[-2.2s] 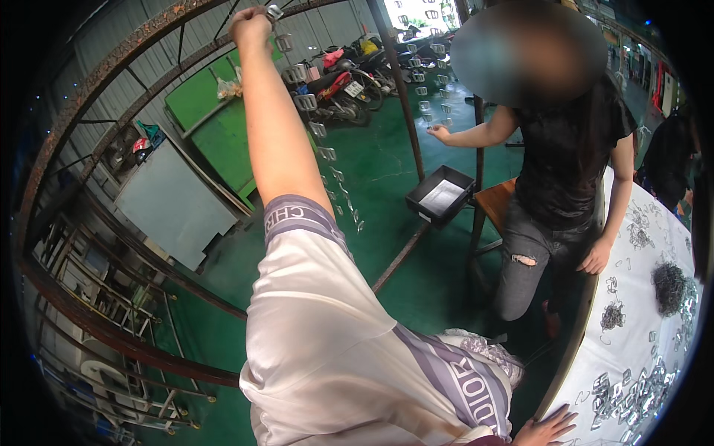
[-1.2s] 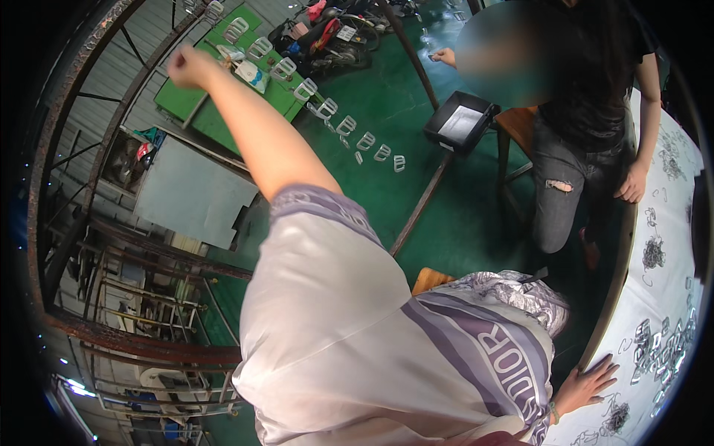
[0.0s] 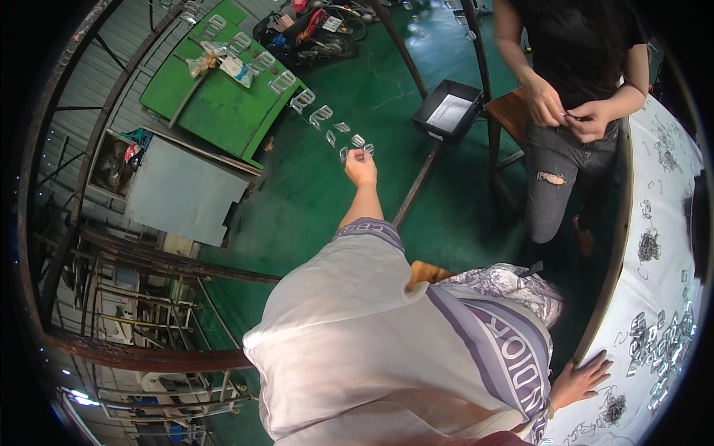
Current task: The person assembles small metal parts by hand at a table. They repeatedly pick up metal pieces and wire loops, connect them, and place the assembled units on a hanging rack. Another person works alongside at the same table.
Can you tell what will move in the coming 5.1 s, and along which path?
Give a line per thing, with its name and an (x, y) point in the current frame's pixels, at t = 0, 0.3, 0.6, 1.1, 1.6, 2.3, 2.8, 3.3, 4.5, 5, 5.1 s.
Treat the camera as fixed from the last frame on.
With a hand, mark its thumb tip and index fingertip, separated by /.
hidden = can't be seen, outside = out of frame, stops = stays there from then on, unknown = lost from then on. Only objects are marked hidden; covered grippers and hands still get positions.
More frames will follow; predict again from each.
long chain of metal buckles: (283, 83) (277, 87) (282, 86) (287, 83) (259, 73) (259, 73) hidden hidden hidden hidden hidden
silver metal buckle: (368, 148) (361, 155) (364, 155) (369, 156) (521, 212) (589, 377) (607, 360) (614, 368) (567, 419) (570, 405) (567, 402)
silver metal buckle: hidden hidden hidden hidden hidden (636, 373) (636, 373) (633, 384) (578, 416) (574, 403) (571, 402)
left hand: (366, 150)/(363, 153) (360, 156)/(358, 158) (364, 156)/(362, 160) (367, 158)/(364, 160) (514, 211)/(512, 209) (588, 372)/(591, 367) (606, 364)/(609, 357) (615, 368)/(618, 363) (626, 322)/(630, 324) (606, 412)/(612, 418) (608, 408)/(616, 412)

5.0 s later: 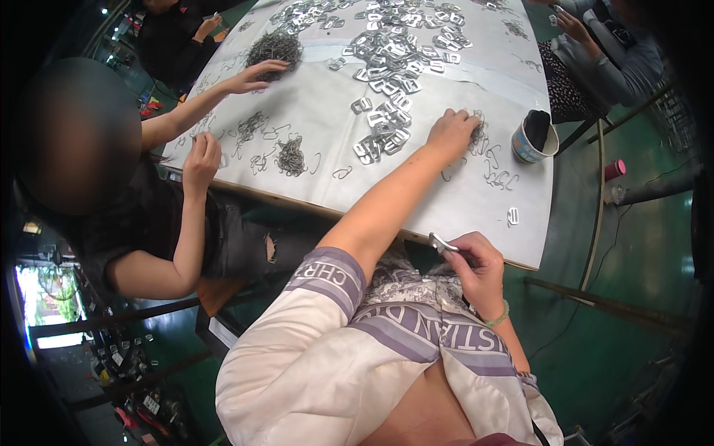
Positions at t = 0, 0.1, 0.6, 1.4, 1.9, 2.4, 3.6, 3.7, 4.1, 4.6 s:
silver metal buckle: (443, 252) (438, 258) (435, 258) hidden hidden hidden (426, 258) (424, 260) (435, 244) hidden
silver metal buckle: (442, 242) (442, 244) (440, 245) (439, 244) (439, 251) (436, 251) (430, 248) (425, 250) (437, 236) (432, 210)
tangled clump of wire hooks: (476, 130) (467, 136) (455, 121) (463, 117) stops
left hand: (467, 139)/(473, 124) (462, 141)/(465, 125) (450, 117)/(449, 107) (467, 176)/(476, 173) (465, 180)/(471, 179) (470, 185)/(470, 184) (468, 179)/(467, 177) (466, 177)/(466, 175) (451, 164)/(447, 165) (423, 201)/(424, 196)
right hand: (448, 255)/(450, 248) (448, 257)/(451, 250) (446, 257)/(447, 249) (444, 258)/(446, 250) (445, 261)/(445, 255) (443, 263)/(444, 256) (438, 261)/(437, 253) (434, 262)/(434, 253) (444, 245)/(443, 240) (442, 214)/(440, 210)

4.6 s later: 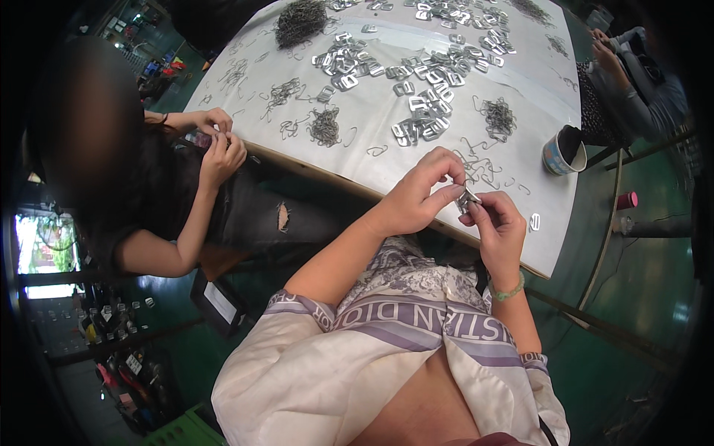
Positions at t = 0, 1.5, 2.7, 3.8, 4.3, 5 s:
silver metal buckle: (466, 198) (443, 186) hidden hidden hidden hidden
silver metal buckle: hidden hidden (479, 147) (402, 185) (369, 224) (400, 235)
left hand: (459, 189)/(459, 185) (440, 179)/(440, 174) (464, 156)/(463, 149) (387, 180)/(385, 176) (361, 218)/(361, 214) (401, 231)/(399, 225)
right hand: (473, 205)/(471, 201) (463, 159)/(459, 147) (485, 160)/(484, 135) (413, 192)/(406, 155) (423, 149)/(427, 132) (411, 138)/(427, 129)

